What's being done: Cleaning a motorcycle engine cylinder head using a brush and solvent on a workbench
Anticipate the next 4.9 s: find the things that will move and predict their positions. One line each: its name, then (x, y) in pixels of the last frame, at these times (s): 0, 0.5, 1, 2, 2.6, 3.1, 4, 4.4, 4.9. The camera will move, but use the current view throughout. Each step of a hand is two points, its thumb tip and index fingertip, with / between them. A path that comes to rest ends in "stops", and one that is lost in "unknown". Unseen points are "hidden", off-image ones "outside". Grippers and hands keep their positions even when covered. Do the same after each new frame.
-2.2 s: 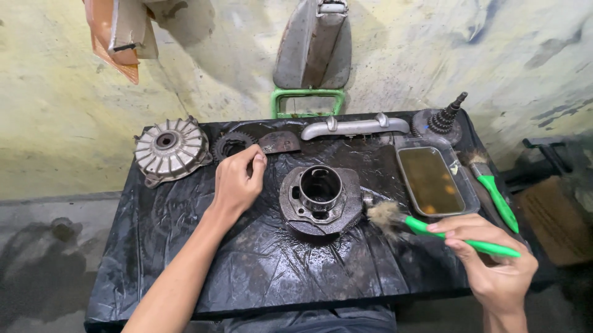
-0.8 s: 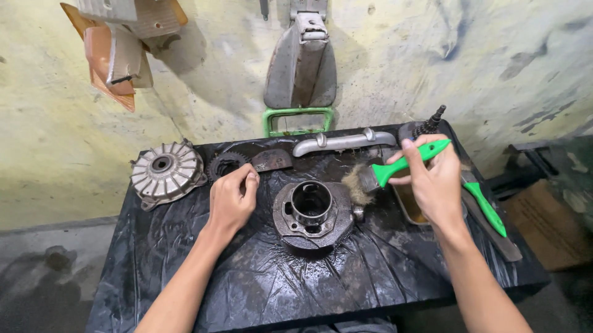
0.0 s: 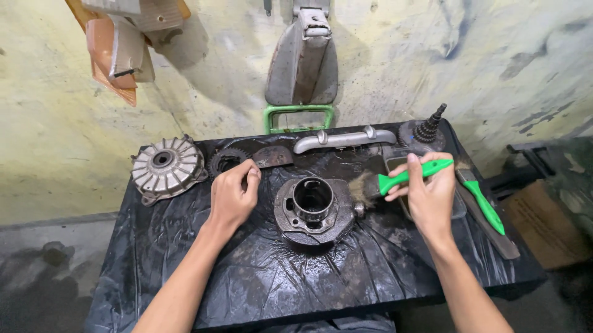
green-handled paintbrush: (397, 180) (420, 205) (395, 211) (396, 215) (368, 269) (392, 230) (387, 227) (374, 190) (377, 184)
right hand: (413, 157)/(421, 159) (449, 182)/(460, 187) (423, 198)/(434, 199) (419, 212)/(435, 215) (388, 277)/(393, 305) (409, 232)/(424, 239) (405, 228)/(420, 238) (386, 195)/(398, 196) (392, 185)/(403, 185)

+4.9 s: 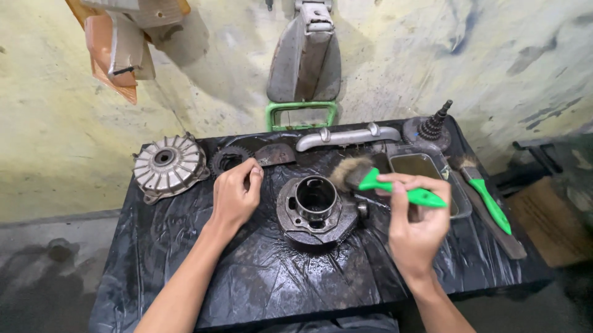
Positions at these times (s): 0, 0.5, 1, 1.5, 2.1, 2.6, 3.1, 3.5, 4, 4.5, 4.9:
green-handled paintbrush: (382, 184) (352, 157) (287, 169) (288, 202) (284, 196) (284, 199) (300, 205) (321, 230) (345, 229) (372, 219) (390, 211)
right hand: (397, 186)/(409, 185) (360, 149)/(366, 146) (280, 173)/(280, 165) (285, 198)/(282, 191) (286, 189)/(287, 188) (291, 197)/(288, 191) (308, 208)/(308, 193) (335, 238)/(331, 236) (360, 212)/(367, 198) (389, 191)/(396, 176) (412, 178)/(423, 169)

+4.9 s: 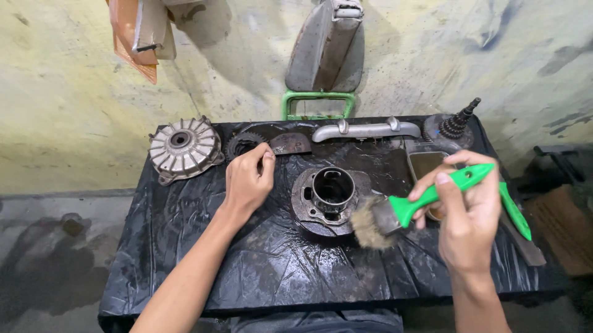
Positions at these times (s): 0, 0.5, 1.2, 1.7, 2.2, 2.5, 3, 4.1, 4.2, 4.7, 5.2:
green-handled paintbrush: (413, 205) (410, 206) (420, 191) (432, 180) (434, 180) (385, 220) (409, 215) (320, 211) (308, 204) (323, 216) (360, 217)
right hand: (441, 174)/(453, 165) (434, 172)/(439, 163) (444, 170)/(461, 155) (456, 159)/(475, 147) (456, 162)/(476, 134) (402, 204)/(412, 180) (429, 195)/(444, 176) (324, 217)/(321, 207) (318, 216)/(313, 206) (336, 227)/(331, 224) (373, 226)/(375, 214)

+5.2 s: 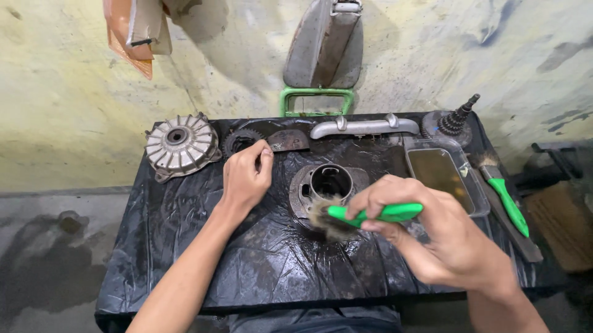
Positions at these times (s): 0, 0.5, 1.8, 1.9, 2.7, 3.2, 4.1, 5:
green-handled paintbrush: (357, 216) (320, 207) (402, 211) (397, 216) (329, 273) (326, 274) (363, 285) (425, 250)
right hand: (370, 225)/(371, 212) (331, 214)/(330, 204) (419, 202)/(431, 189) (412, 208)/(426, 194) (315, 302)/(334, 299) (318, 304)/(328, 309) (362, 321)/(371, 300) (422, 271)/(428, 273)

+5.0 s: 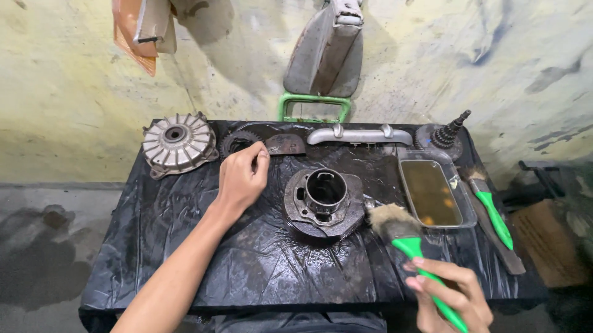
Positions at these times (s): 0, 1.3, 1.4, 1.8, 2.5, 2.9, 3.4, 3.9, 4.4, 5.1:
green-handled paintbrush: (414, 256) (339, 287) (340, 287) (346, 284) (401, 249) (385, 258) (395, 239) (399, 199) (377, 163) (290, 152)
right hand: (411, 276)/(416, 278) (335, 322)/(342, 302) (338, 322)/(344, 304) (344, 317)/(352, 300) (399, 273)/(402, 283) (405, 285)/(403, 289) (413, 265)/(405, 264) (418, 209)/(424, 207) (394, 161)/(401, 163) (282, 148)/(283, 150)

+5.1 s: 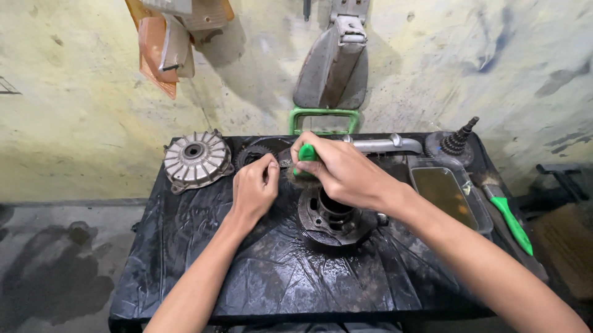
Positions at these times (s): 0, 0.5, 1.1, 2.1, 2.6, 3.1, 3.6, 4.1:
green-handled paintbrush: (304, 165) (295, 185) (296, 203) (423, 233) (307, 260) (356, 280) (404, 270) (422, 244)
right hand: (296, 161)/(297, 163) (291, 182)/(293, 183) (300, 203)/(303, 209) (447, 252)/(443, 249) (315, 309)/(307, 293) (383, 329)/(372, 323) (449, 320)/(433, 315) (436, 265)/(445, 274)

